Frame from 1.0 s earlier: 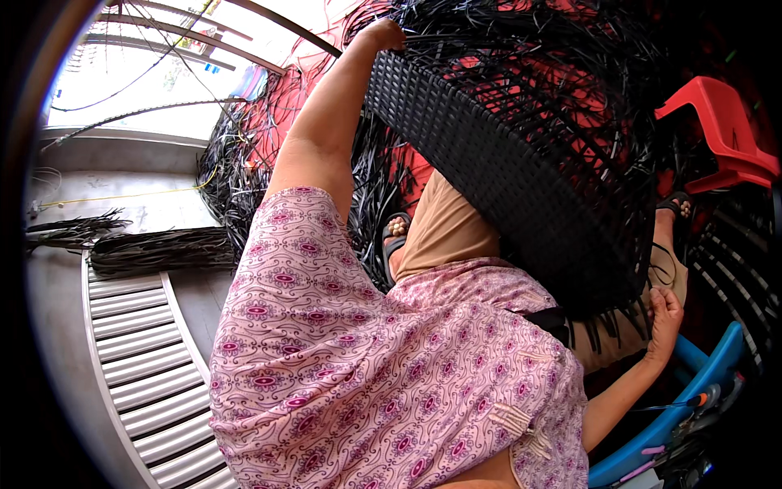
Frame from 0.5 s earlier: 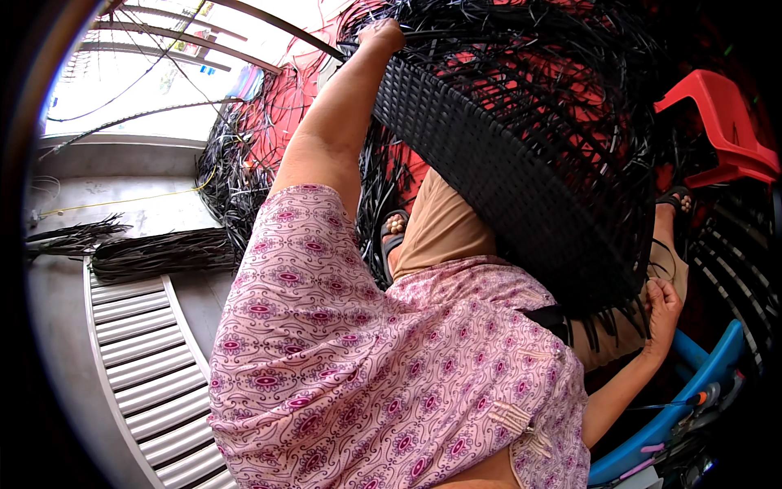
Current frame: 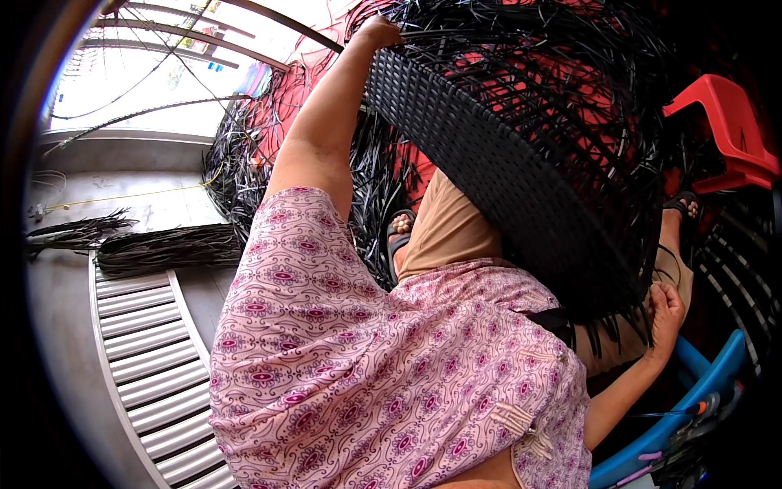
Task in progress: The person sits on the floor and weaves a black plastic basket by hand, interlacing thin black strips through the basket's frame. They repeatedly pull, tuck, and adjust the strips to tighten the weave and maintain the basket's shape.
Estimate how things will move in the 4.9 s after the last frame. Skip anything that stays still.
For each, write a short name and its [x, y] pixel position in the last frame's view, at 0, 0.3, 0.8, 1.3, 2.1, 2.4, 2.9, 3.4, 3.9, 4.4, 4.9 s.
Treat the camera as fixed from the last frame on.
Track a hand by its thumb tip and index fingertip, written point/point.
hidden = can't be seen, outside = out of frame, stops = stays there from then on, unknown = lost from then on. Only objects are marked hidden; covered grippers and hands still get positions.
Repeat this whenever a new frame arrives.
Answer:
black woven plastic basket: [519, 183] [516, 178] [513, 177] [517, 177] [512, 173] [513, 174] [516, 173] [508, 172] [508, 173] [513, 172] [506, 172]

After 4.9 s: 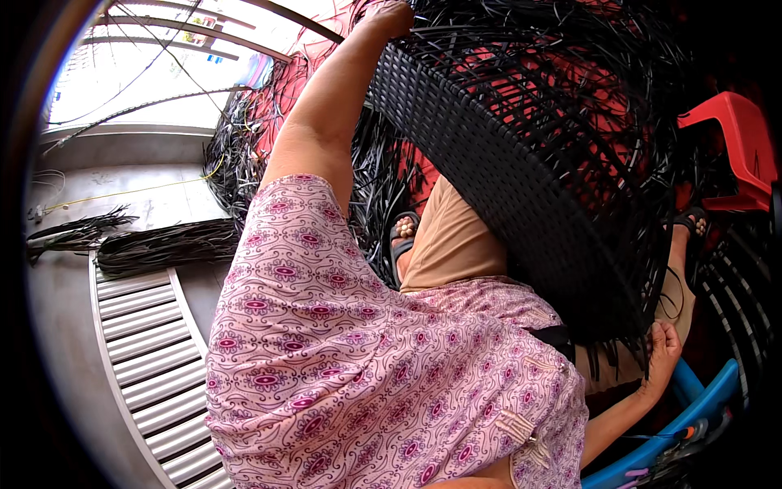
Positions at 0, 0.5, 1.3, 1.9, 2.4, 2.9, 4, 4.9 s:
black woven plastic basket: [520, 187] [528, 189] [531, 194] [525, 187] [524, 185] [529, 190] [513, 174] [566, 216]
left hand: [404, 31]/[407, 26] [410, 29]/[410, 21] [408, 25]/[411, 19] [396, 29]/[404, 23] [400, 31]/[405, 23] [412, 26]/[409, 20] [353, 25]/[352, 22] [430, 20]/[420, 6]
right hand: [657, 323]/[654, 325] [657, 326]/[653, 327] [656, 332]/[654, 333] [655, 331]/[652, 333] [657, 332]/[653, 334] [657, 331]/[655, 332] [653, 343]/[660, 328] [657, 345]/[663, 329]

